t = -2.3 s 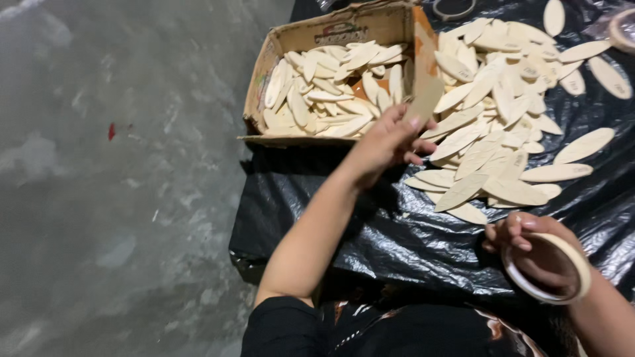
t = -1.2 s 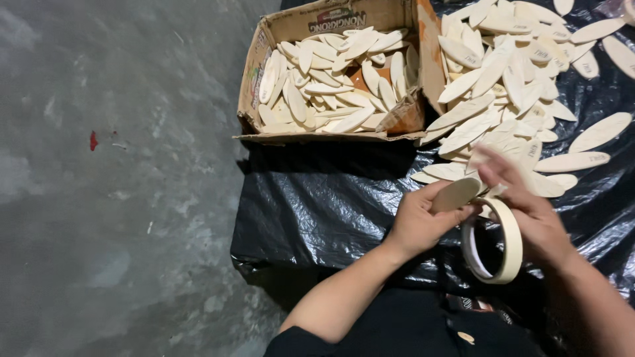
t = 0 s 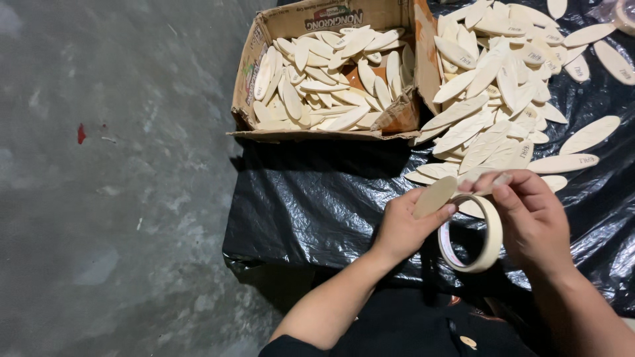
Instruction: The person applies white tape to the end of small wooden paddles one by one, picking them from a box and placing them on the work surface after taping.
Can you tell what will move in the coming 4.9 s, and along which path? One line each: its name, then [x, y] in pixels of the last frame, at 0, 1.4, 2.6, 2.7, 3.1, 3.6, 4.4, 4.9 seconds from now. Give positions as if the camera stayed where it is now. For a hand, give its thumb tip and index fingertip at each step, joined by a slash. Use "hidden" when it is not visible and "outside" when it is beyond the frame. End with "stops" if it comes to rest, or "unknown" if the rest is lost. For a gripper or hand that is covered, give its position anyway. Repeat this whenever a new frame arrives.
oval wooden paddle: [435, 197] [453, 208] [457, 203] [457, 203] [456, 204] [453, 210] [461, 213] [451, 212]
white masking tape roll: [469, 232] [492, 249] [490, 257] [490, 257] [477, 255] [466, 249] [472, 258] [470, 266]
left hand: [453, 210]/[445, 199] [450, 208]/[457, 183] [454, 202]/[465, 193] [454, 203]/[466, 194] [455, 196]/[459, 194] [455, 195]/[455, 194] [463, 207]/[464, 204] [454, 195]/[451, 189]
right hand: [498, 189]/[496, 189] [470, 196]/[466, 201] [464, 204]/[465, 209] [464, 203]/[466, 209] [460, 206]/[461, 207] [458, 210]/[460, 225] [461, 213]/[472, 232] [451, 217]/[458, 231]

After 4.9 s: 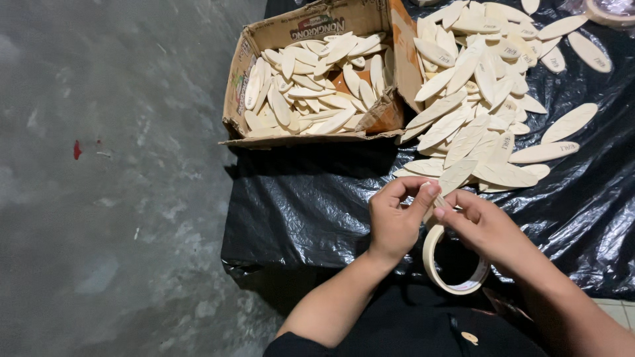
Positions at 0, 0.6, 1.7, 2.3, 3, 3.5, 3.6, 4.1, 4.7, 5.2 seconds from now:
oval wooden paddle: [435, 205] [437, 204] [440, 206] [441, 212] [442, 220] [434, 213] [434, 212] [434, 218] [423, 211] [423, 214]
white masking tape roll: [456, 258] [459, 261] [462, 248] [464, 257] [482, 277] [470, 256] [477, 260] [495, 280] [487, 265] [498, 281]
left hand: [434, 188]/[432, 183] [436, 194]/[434, 191] [427, 198]/[435, 180] [431, 197]/[427, 187] [439, 209]/[434, 199] [442, 206]/[431, 197] [444, 209]/[426, 200] [446, 217]/[416, 214] [438, 209]/[423, 191] [442, 215]/[417, 198]
right hand: [435, 211]/[444, 224] [438, 210]/[465, 231] [445, 211]/[439, 213] [436, 227]/[451, 222] [450, 225]/[472, 243] [439, 226]/[448, 219] [438, 232]/[457, 230] [448, 234]/[480, 249] [444, 232]/[427, 213] [454, 239]/[454, 271]

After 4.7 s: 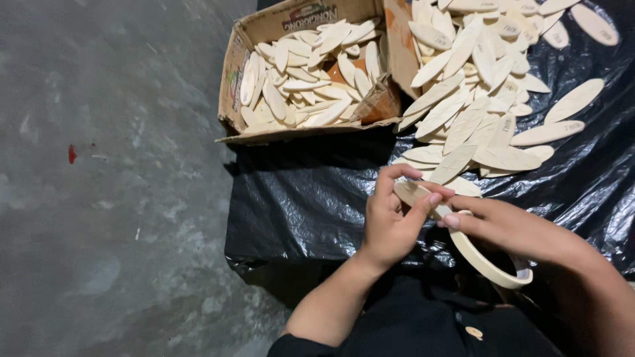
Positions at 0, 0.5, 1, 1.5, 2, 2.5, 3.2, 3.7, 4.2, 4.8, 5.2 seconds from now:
oval wooden paddle: [421, 198] [420, 202] [422, 209] [432, 192] [400, 177] [414, 196] [413, 200] [416, 200] [419, 203] [417, 192] [414, 198]
white masking tape roll: [490, 251] [501, 267] [504, 269] [477, 259] [445, 207] [465, 194] [468, 209] hidden hidden hidden hidden
left hand: [436, 196]/[420, 178] [439, 201]/[414, 185] [442, 209]/[419, 194] [458, 209]/[426, 169] [422, 177]/[396, 165] [435, 198]/[410, 190] [437, 204]/[409, 188] [437, 205]/[411, 188] [440, 207]/[413, 190] [453, 206]/[407, 173] [428, 189]/[410, 176]
right hand: [445, 220]/[428, 201] [455, 226]/[456, 258] [456, 226]/[466, 262] [458, 204]/[482, 231] [439, 218]/[455, 178] [457, 213]/[451, 192] [462, 215]/[453, 210] [464, 219]/[449, 213] [472, 225]/[452, 210] [466, 218]/[451, 210] [461, 221]/[447, 211]

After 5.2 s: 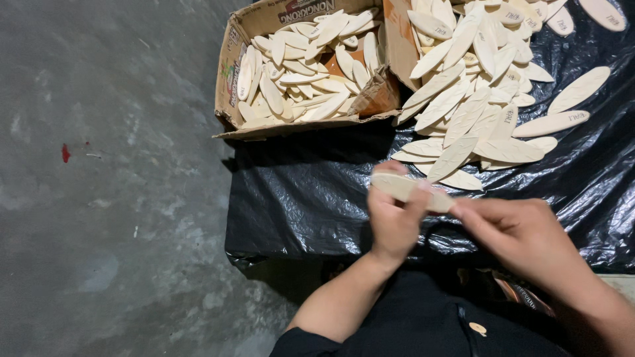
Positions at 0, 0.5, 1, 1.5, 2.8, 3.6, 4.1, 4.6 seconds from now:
oval wooden paddle: [413, 193] [418, 188] [426, 197] [450, 225] [427, 198] [426, 210] [424, 204] [413, 194]
white masking tape roll: hidden hidden hidden hidden [478, 196] [465, 195] [458, 243] hidden
left hand: [426, 184]/[408, 171] [438, 188]/[404, 158] [449, 201]/[442, 169] [451, 213]/[442, 221] [426, 190]/[432, 181] [454, 211]/[455, 209] [450, 203]/[446, 197] [437, 192]/[436, 185]
right hand: [460, 216]/[446, 206] [462, 213]/[448, 208] [462, 213]/[445, 208] [478, 238]/[447, 218] [498, 205]/[500, 135] [470, 213]/[459, 168] [449, 219]/[437, 190] [446, 203]/[438, 186]

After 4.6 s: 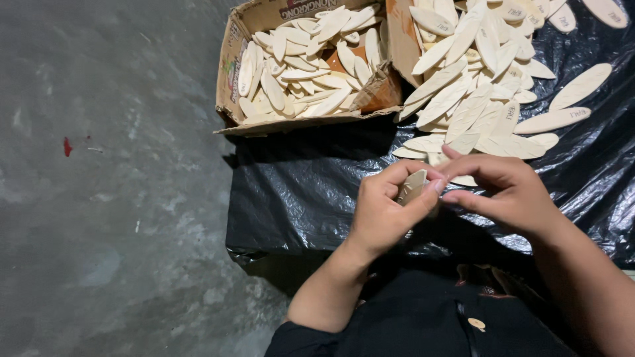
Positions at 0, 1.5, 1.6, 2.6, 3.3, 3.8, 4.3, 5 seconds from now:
oval wooden paddle: [415, 188] [455, 189] [455, 189] [449, 190] [444, 191] [447, 183] [430, 193] [433, 191]
white masking tape roll: hidden [488, 249] [488, 248] [473, 251] [473, 266] [461, 249] [462, 266] [460, 265]
left hand: [440, 186]/[439, 179] [450, 185]/[463, 172] [450, 186]/[461, 170] [442, 175]/[453, 172] [441, 178]/[452, 177] [454, 180]/[456, 176] [429, 171]/[434, 167] [430, 173]/[436, 166]
right hand: [447, 197]/[440, 181] [464, 190]/[464, 197] [464, 190]/[462, 194] [451, 189]/[454, 207] [451, 190]/[447, 217] [455, 187]/[454, 211] [440, 195]/[466, 236] [433, 195]/[474, 230]

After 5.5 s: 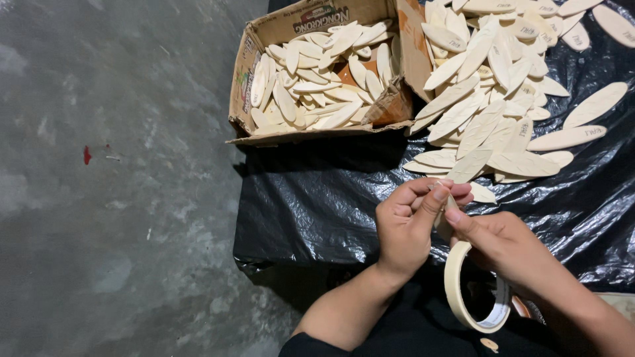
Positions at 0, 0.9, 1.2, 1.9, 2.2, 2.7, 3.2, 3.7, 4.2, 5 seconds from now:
oval wooden paddle: [446, 210] [439, 200] [439, 202] [442, 194] [443, 199] [444, 203] [439, 199] [439, 202] [433, 202] [440, 210]
white masking tape roll: [477, 287] [471, 286] [478, 284] [459, 253] [461, 255] [467, 254] [496, 280] [499, 280] [493, 280] [510, 305]
left hand: [444, 192]/[448, 187] [443, 190]/[443, 180] [445, 193]/[445, 181] [451, 193]/[379, 141] [446, 201]/[433, 160] [454, 199]/[460, 196] [447, 191]/[453, 189] [447, 193]/[455, 187] [448, 198]/[446, 179] [458, 209]/[457, 188]
right hand: [449, 211]/[470, 258] [440, 216]/[459, 270] [442, 215]/[461, 270] [451, 219]/[439, 219] [449, 225]/[438, 223] [451, 228]/[472, 252] [452, 218]/[497, 241] [453, 214]/[499, 238] [446, 233]/[485, 244] [459, 249]/[501, 265]

